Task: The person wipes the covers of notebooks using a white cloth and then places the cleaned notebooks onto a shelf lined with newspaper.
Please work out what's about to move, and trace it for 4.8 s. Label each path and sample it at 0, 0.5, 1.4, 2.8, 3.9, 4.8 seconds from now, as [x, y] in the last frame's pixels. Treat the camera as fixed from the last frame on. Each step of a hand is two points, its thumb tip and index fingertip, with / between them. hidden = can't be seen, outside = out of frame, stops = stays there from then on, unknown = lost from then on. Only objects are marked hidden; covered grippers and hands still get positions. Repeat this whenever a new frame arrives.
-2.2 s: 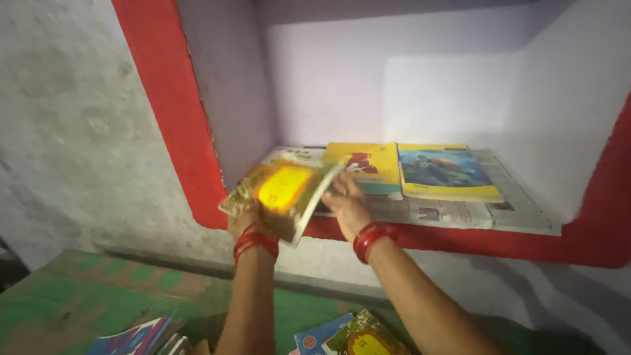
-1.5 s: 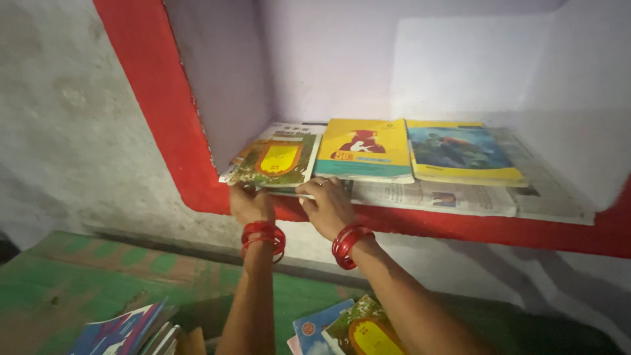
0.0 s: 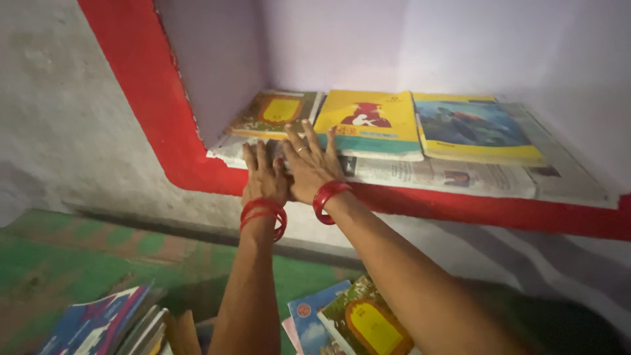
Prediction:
green and red book with yellow label: [372, 323] [372, 323] [367, 320] [275, 300] [468, 107] [484, 113]
left hand: [278, 160]/[258, 141] [282, 191]/[269, 156] [313, 295]/[317, 288] [249, 268]/[266, 269] [428, 151]/[418, 121] [432, 153]/[428, 131]
right hand: [298, 182]/[288, 141] [292, 207]/[289, 159] [371, 301]/[371, 292] [272, 294]/[266, 265] [492, 116]/[495, 109] [487, 147]/[491, 130]

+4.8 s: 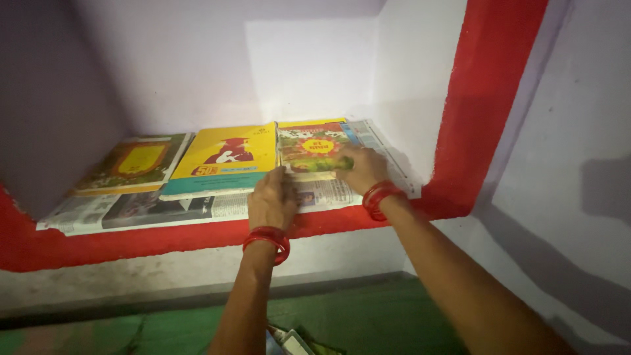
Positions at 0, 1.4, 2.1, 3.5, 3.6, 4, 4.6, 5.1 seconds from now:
blue Indonesia notebook: [273, 346] [273, 346] [273, 346] outside outside outside [78, 351] [169, 180]
left hand: [291, 187]/[283, 168] [307, 188]/[291, 166] [285, 219]/[278, 187] outside outside outside [67, 329]/[72, 317] [149, 221]/[144, 204]
right hand: [335, 173]/[335, 159] [308, 175]/[309, 162] [291, 213]/[280, 186] [283, 342]/[285, 340] [282, 340]/[285, 339] [266, 352]/[275, 346] [166, 321]/[149, 274] [250, 158]/[253, 145]

